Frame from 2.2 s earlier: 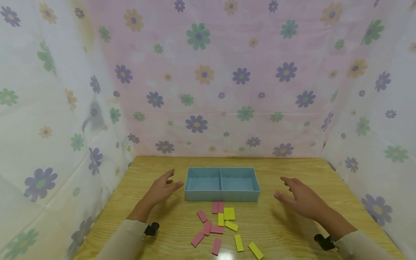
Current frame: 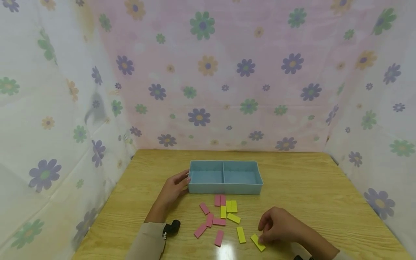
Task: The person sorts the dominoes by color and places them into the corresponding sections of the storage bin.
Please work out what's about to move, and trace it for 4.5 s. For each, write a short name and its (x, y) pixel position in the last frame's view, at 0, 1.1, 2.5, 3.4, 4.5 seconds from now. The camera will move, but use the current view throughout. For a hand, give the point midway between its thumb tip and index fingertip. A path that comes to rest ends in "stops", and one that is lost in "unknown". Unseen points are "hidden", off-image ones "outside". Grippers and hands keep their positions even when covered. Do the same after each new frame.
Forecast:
yellow domino: (258, 243) (257, 238) (247, 219) (230, 188) (212, 172)
right hand: (265, 237) (262, 238) (251, 218) (235, 186) (217, 171)

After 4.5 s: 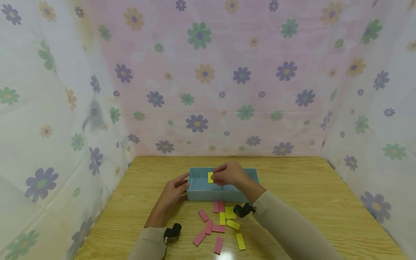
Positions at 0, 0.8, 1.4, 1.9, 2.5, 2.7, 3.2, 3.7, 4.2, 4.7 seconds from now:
yellow domino: (211, 178) (199, 173) (196, 174) (194, 179) (193, 184) stops
right hand: (215, 176) (204, 171) (201, 173) (198, 179) (197, 179) (199, 179) (200, 174) (199, 173) (200, 173) (202, 171)

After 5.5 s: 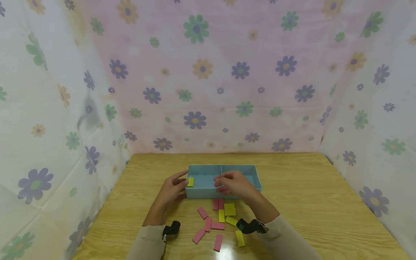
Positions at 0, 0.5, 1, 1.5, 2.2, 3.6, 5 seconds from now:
yellow domino: (240, 238) (240, 238) (240, 238) (240, 239) (246, 227) (249, 216) (241, 199)
right hand: (219, 180) (234, 189) (242, 206) (245, 233) (250, 225) (251, 217) (245, 197)

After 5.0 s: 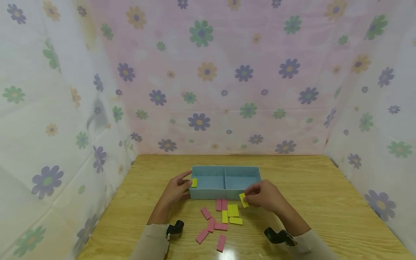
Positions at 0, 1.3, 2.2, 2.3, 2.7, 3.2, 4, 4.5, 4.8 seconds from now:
yellow domino: (244, 200) (224, 175) (210, 175) (209, 175) (204, 177) (202, 178) (202, 179) (202, 181) (200, 182)
right hand: (248, 198) (230, 173) (214, 174) (213, 174) (208, 176) stops

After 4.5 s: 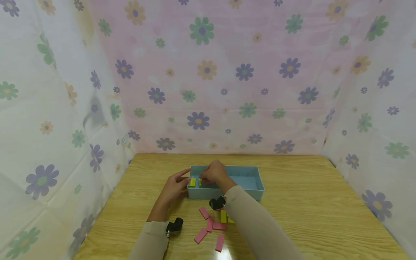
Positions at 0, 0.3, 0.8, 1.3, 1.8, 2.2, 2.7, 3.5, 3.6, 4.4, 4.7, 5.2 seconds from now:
right hand: (204, 178) (204, 177) (206, 168) (205, 167) (204, 169) (205, 167) (208, 169) (232, 188) (235, 190) (240, 208) stops

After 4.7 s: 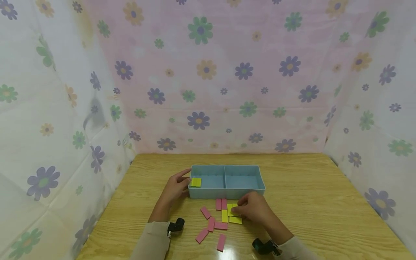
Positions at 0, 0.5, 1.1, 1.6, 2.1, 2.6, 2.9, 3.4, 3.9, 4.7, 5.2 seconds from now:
yellow domino: (235, 209) (236, 210) (239, 211) (239, 211) (238, 211) (238, 208) (236, 204) (234, 194) (231, 185) (224, 171) (217, 167)
right hand: (238, 210) (240, 211) (243, 211) (243, 211) (242, 211) (241, 207) (239, 204) (238, 192) (235, 183) (229, 169) (222, 165)

